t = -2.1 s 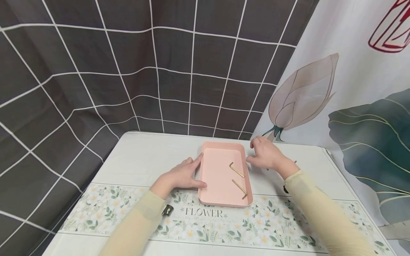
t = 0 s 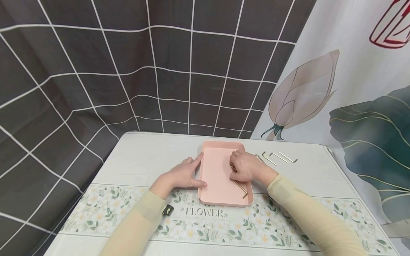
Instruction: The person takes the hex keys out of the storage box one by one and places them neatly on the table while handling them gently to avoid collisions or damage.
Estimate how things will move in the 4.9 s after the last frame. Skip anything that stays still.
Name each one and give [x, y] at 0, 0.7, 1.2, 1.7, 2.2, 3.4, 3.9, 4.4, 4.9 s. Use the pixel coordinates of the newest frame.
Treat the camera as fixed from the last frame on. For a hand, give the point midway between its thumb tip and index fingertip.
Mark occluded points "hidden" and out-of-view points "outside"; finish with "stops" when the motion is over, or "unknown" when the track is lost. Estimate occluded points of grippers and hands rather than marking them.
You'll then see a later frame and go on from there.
gold L-shaped hex key: [233, 169] [232, 169] [231, 170] [231, 170] [230, 169] [229, 167] [230, 165] [231, 161] [236, 155]
right hand: [237, 172] [237, 172] [236, 172] [236, 172] [236, 172] [232, 169] [232, 165] [234, 161] [239, 157]

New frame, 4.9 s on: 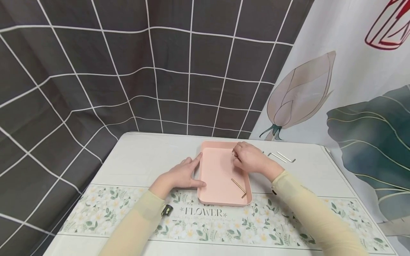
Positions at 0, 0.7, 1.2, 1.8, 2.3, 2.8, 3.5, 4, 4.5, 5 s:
gold L-shaped hex key: [235, 155] [246, 152] [254, 153] [263, 153] [269, 153] [275, 154] [286, 154] [292, 154] [296, 156] [299, 157]
right hand: [238, 157] [249, 154] [258, 155] [267, 155] [273, 155] [280, 156] [292, 158] [297, 159] [302, 162] [304, 162]

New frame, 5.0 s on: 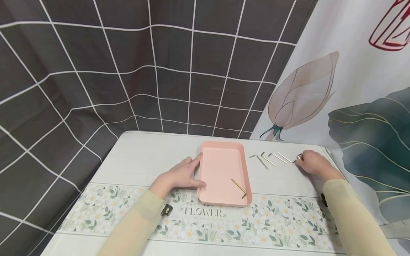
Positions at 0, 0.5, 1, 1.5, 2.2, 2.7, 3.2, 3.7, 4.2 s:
right hand: [305, 162] [305, 160] [303, 159] [304, 160] [303, 159] [301, 157] [291, 152] [275, 152] [263, 154]

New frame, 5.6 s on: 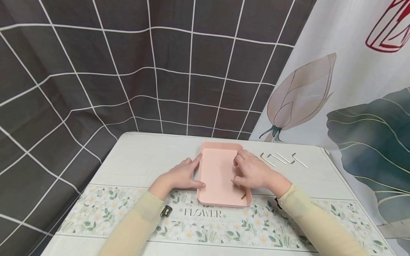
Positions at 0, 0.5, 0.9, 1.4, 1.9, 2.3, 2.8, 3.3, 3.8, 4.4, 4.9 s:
gold L-shaped hex key: [240, 188] hidden hidden hidden hidden hidden hidden hidden hidden hidden [231, 186]
right hand: [239, 172] [235, 177] [234, 184] [235, 188] [235, 188] [236, 185] [236, 182] [236, 183] [236, 183] [236, 185] [236, 187]

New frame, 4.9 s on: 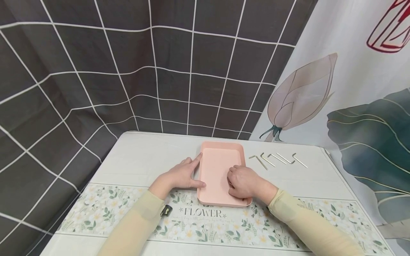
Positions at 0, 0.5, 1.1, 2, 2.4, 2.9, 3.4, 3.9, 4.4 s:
gold L-shaped hex key: [231, 186] [231, 185] [230, 185] [232, 176] [237, 169] [250, 168] [262, 167] [277, 168] [291, 167]
right hand: [236, 187] [235, 187] [234, 188] [235, 176] [240, 169] [252, 164] [265, 164] [278, 165] [291, 164]

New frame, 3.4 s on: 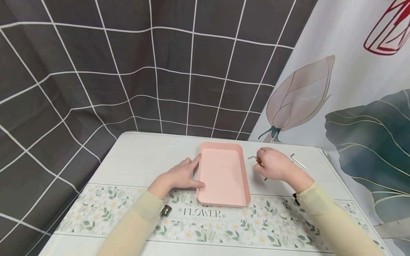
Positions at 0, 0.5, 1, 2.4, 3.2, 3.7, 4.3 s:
gold L-shaped hex key: [261, 167] [275, 168] [290, 167] [309, 166] [307, 163] [304, 159] [303, 159]
right hand: [263, 164] [276, 165] [290, 164] [311, 161] [309, 159] stops

